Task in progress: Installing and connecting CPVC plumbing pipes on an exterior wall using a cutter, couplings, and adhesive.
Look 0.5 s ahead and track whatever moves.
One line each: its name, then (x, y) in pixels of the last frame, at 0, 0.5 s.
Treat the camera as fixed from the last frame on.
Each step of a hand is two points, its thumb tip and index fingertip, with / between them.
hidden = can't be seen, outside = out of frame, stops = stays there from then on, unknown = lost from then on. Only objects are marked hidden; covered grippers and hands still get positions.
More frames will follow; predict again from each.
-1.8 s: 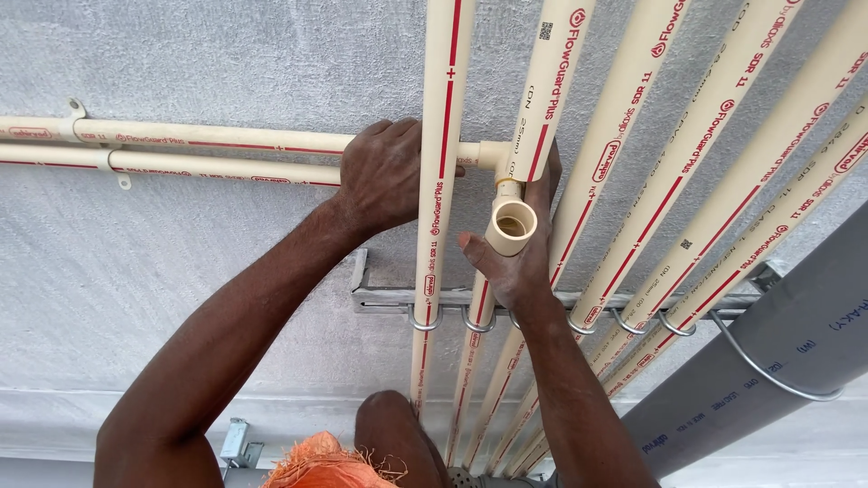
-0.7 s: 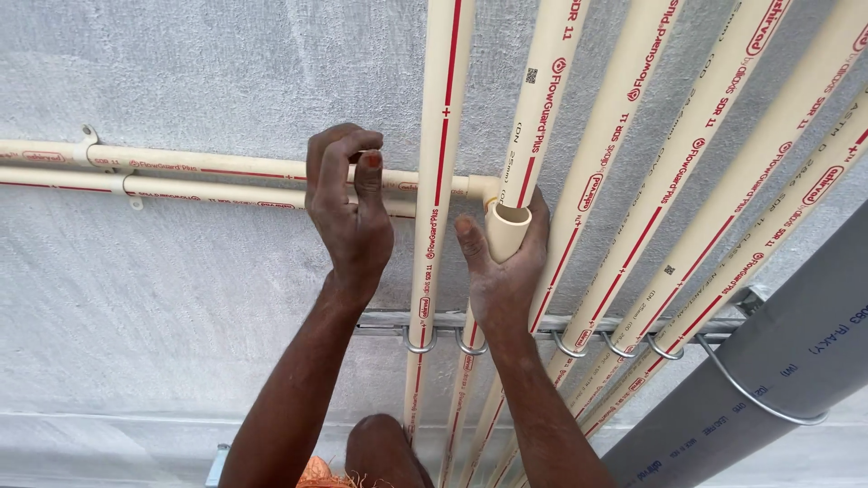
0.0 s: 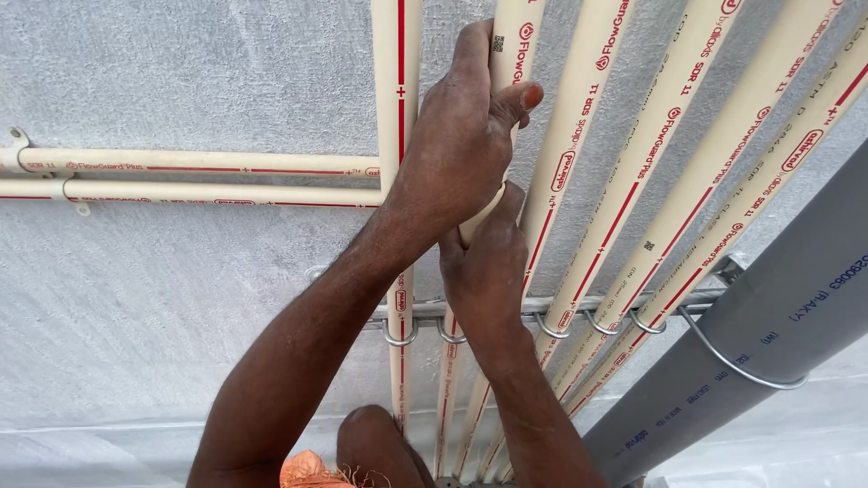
left hand: (521, 90)/(493, 28) (512, 100)/(484, 49)
right hand: (438, 218)/(490, 186) (431, 203)/(490, 161)

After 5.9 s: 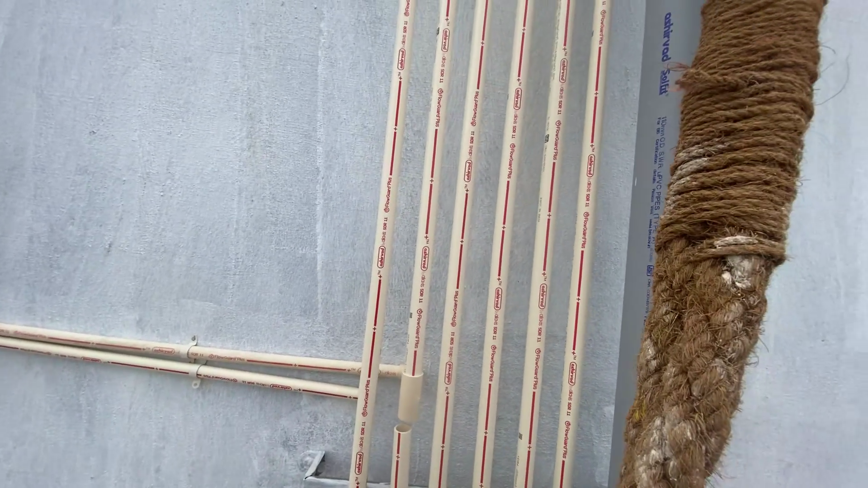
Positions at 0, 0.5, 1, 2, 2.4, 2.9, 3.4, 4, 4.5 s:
cream CPVC tee fitting with attached elbow: (410, 399) (410, 399) (410, 399) (410, 417) (407, 416) (404, 409) (393, 413) (379, 407) (390, 415)

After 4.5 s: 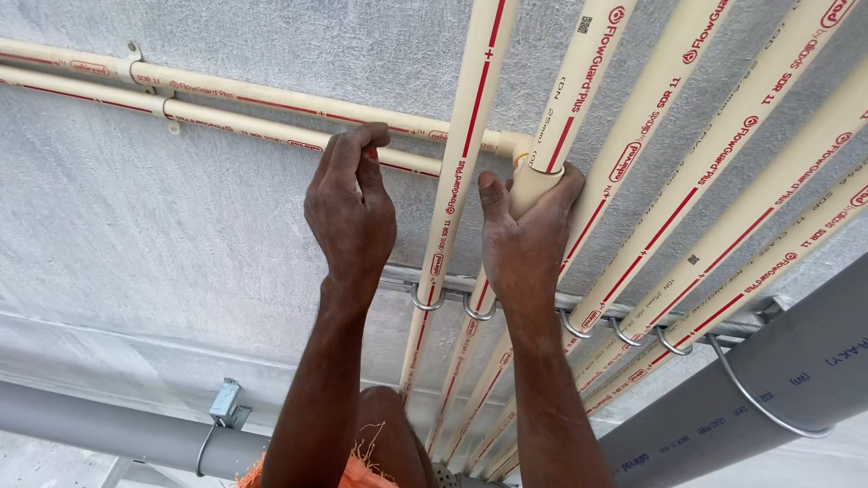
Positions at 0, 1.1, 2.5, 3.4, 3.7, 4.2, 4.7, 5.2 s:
cream CPVC tee fitting with attached elbow: (532, 190) (547, 209) (543, 209) (523, 218) (544, 193) (527, 225) (519, 212) (556, 201)
thin cream CPVC branch pipe with red stripe: (251, 94) (277, 93) (316, 102) (307, 103) (310, 97) (304, 96) (270, 102) (317, 107)
left hand: (371, 145)/(383, 133) (480, 156)/(460, 135) (480, 174)/(449, 158) (497, 177)/(464, 192) (497, 179)/(484, 190) (505, 184)/(467, 191) (489, 188)/(486, 185) (497, 186)/(494, 180)
right hand: (483, 179)/(548, 164) (501, 197)/(546, 178) (503, 220)/(546, 209) (477, 254)/(508, 206) (496, 221)/(519, 189) (480, 251)/(508, 217) (489, 231)/(511, 199) (500, 227)/(525, 199)

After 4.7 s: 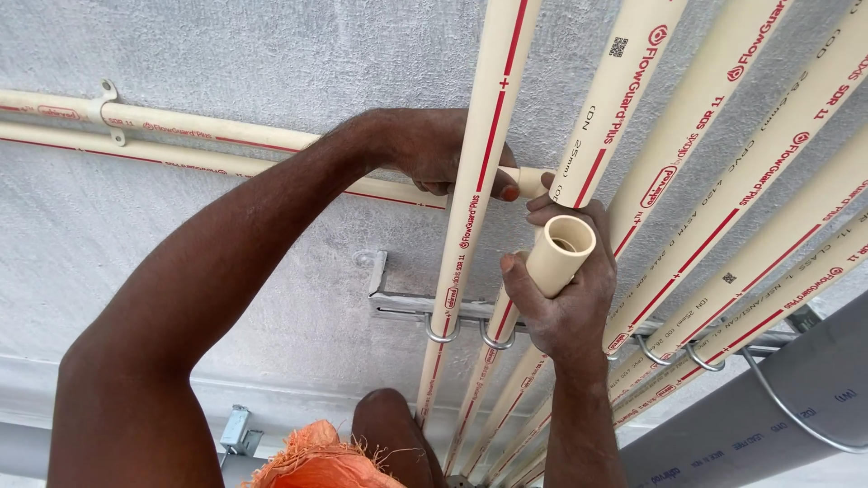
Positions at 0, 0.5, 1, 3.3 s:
cream CPVC tee fitting with attached elbow: (557, 253) (576, 235) (593, 246) hidden
thin cream CPVC branch pipe with red stripe: (251, 136) (288, 137) (285, 144) hidden
right hand: (511, 255)/(534, 218) (523, 249)/(550, 217) (536, 257)/(568, 220) outside

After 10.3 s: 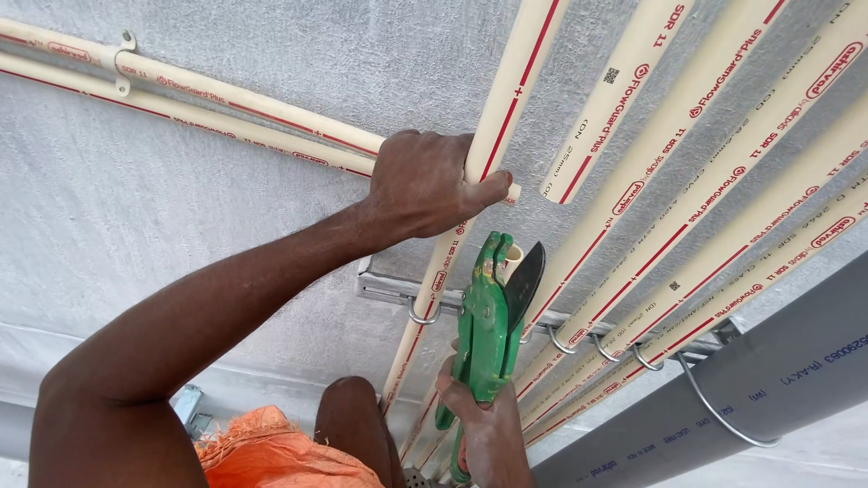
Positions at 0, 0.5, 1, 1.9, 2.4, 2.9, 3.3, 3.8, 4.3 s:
green ratchet pipe cutter: (487, 323) (485, 277) (491, 263) (480, 268) (482, 270) stops
thin cream CPVC branch pipe with red stripe: (258, 108) (306, 124) (331, 131) (376, 145) (373, 147) (371, 149) stops
left hand: (511, 185)/(470, 186) (488, 208)/(465, 189) (464, 193)/(465, 190) (493, 211)/(456, 204) (496, 215)/(455, 210) stops
right hand: (444, 378)/(449, 354) (441, 314)/(444, 315) (448, 298)/(442, 310) (446, 306)/(456, 314) (446, 309)/(457, 313) (448, 302)/(469, 298) (452, 312)/(464, 317) (453, 321)/(453, 328) (452, 308)/(459, 310)

